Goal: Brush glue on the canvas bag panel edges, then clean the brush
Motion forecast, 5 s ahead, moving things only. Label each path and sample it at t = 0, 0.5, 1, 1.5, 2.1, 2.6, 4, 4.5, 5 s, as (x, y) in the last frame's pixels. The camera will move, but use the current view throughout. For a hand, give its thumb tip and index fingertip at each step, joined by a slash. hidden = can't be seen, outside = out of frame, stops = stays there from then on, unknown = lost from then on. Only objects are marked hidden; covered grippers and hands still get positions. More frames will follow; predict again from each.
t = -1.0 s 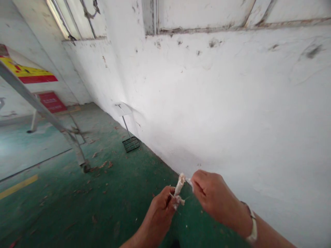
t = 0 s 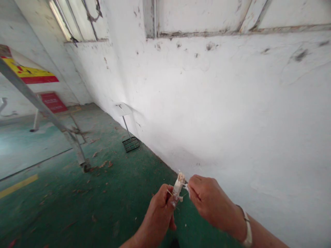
small paintbrush with yellow handle: (175, 194) (176, 198) (176, 196) (173, 194) (172, 192) (169, 193) (165, 193) (175, 185) (188, 188)
left hand: (179, 193)/(177, 201) (178, 195)/(177, 203) (177, 195)/(176, 202) (177, 195)/(175, 201) (173, 193)/(171, 198) (168, 196)/(169, 195) (168, 195)/(170, 194) (173, 181)/(172, 181) (171, 178)/(169, 168)
right hand: (191, 183)/(192, 191) (189, 181)/(191, 188) (191, 172)/(194, 180) (188, 178)/(193, 185) (190, 172)/(194, 181) (188, 179)/(191, 188) (190, 179)/(192, 187) (182, 186)/(176, 191) (187, 185)/(186, 193)

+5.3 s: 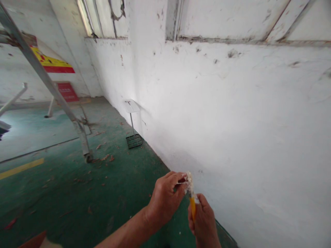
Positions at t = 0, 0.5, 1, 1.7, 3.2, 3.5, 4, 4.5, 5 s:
small paintbrush with yellow handle: (192, 201) (195, 207) (193, 213) (198, 210) (198, 218) (199, 220) (214, 235) (198, 212) (193, 205)
left hand: (184, 185)/(188, 183) (177, 175)/(179, 172) (180, 182)/(180, 187) (184, 197)/(186, 195) (191, 206)/(195, 199) (172, 173)/(173, 175) (171, 194)/(175, 201) (178, 206)/(181, 208) (176, 206)/(178, 208)
right hand: (193, 196)/(191, 205) (192, 202)/(191, 213) (195, 207)/(193, 217) (208, 204)/(205, 211) (198, 213)/(194, 226) (195, 220)/(194, 229) (199, 227)/(196, 235) (192, 210)/(190, 221) (196, 200)/(190, 208)

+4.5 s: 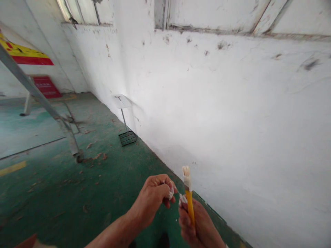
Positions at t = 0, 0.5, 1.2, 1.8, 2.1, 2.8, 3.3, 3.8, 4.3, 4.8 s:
small paintbrush with yellow handle: (189, 198) (185, 193) (178, 191) (175, 196) (176, 196) (174, 202) (173, 204) (174, 225) (175, 190) (179, 188)
left hand: (170, 194)/(173, 195) (169, 194)/(171, 196) (170, 183)/(176, 182) (160, 176)/(163, 180) (170, 186)/(172, 185) (178, 193)/(175, 197) (175, 196)/(171, 202) (173, 216)/(172, 218) (178, 183)/(177, 188) (167, 175)/(172, 170)
right hand: (184, 197)/(182, 207) (187, 187)/(183, 195) (182, 191)/(179, 199) (180, 197)/(177, 207) (179, 194)/(176, 204) (179, 197)/(176, 199) (177, 193)/(178, 199) (192, 172)/(190, 174) (182, 184)/(177, 195) (184, 184)/(183, 196)

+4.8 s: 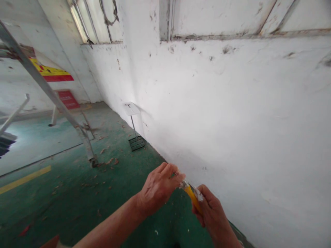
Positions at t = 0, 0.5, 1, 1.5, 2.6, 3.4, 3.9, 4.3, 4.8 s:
small paintbrush with yellow handle: (191, 195) (192, 197) (199, 199) (198, 192) (192, 194) (181, 196) (179, 204) (179, 214) (178, 216)
left hand: (178, 181)/(183, 177) (177, 175)/(175, 179) (164, 166)/(163, 172) (179, 179)/(180, 179) (191, 193)/(192, 196) (184, 195)/(182, 206) (188, 198)/(184, 208) (185, 197)/(188, 211) (186, 199)/(190, 218)
right hand: (196, 191)/(195, 204) (199, 205)/(201, 210) (206, 208)/(205, 211) (203, 192)/(201, 204) (194, 195)/(190, 204) (193, 187)/(191, 192) (198, 186)/(199, 194) (199, 194)/(202, 204) (199, 192)/(201, 199)

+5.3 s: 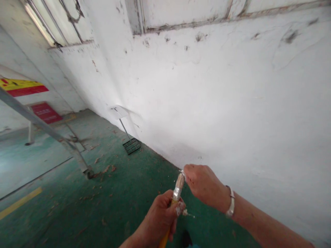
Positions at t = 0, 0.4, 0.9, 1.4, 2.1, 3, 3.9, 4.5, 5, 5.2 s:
small paintbrush with yellow handle: (172, 207) (171, 205) (171, 204) (172, 205) (189, 191) (190, 196) (175, 204) (171, 206) stops
left hand: (185, 201)/(182, 210) (182, 198)/(179, 204) (182, 196)/(180, 204) (183, 198)/(180, 207) (176, 181)/(179, 176) (161, 170)/(162, 173) (176, 185)/(182, 192) (177, 190)/(178, 202) (179, 190)/(180, 200) (177, 190)/(179, 199)
right hand: (188, 176)/(190, 183) (190, 176)/(191, 182) (191, 168)/(195, 177) (190, 170)/(196, 178) (188, 182)/(188, 192) (190, 187)/(190, 197) (195, 182)/(190, 183) (191, 180)/(190, 186) (188, 178)/(189, 184) (188, 175)/(190, 182)

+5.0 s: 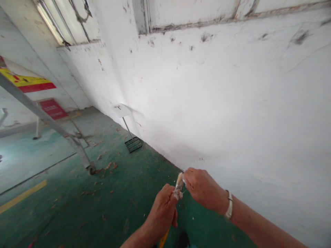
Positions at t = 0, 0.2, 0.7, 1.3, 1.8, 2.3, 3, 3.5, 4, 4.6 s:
small paintbrush with yellow handle: (172, 206) (171, 206) (171, 206) (169, 207) (169, 206) (170, 202) (166, 200) (168, 201) (167, 195) (179, 195)
left hand: (179, 190)/(180, 200) (177, 190)/(179, 199) (179, 190)/(180, 200) (176, 190)/(179, 201) (174, 187)/(178, 200) (179, 186)/(178, 198) (172, 180)/(179, 196) (173, 183)/(180, 200) (174, 183)/(176, 186) (190, 201)/(187, 200)
right hand: (188, 178)/(189, 184) (188, 176)/(190, 182) (187, 180)/(187, 185) (189, 174)/(191, 181) (189, 171)/(189, 177) (182, 178)/(181, 182) (191, 184)/(187, 188) (190, 176)/(190, 182) (196, 177)/(191, 180) (195, 208)/(192, 211)

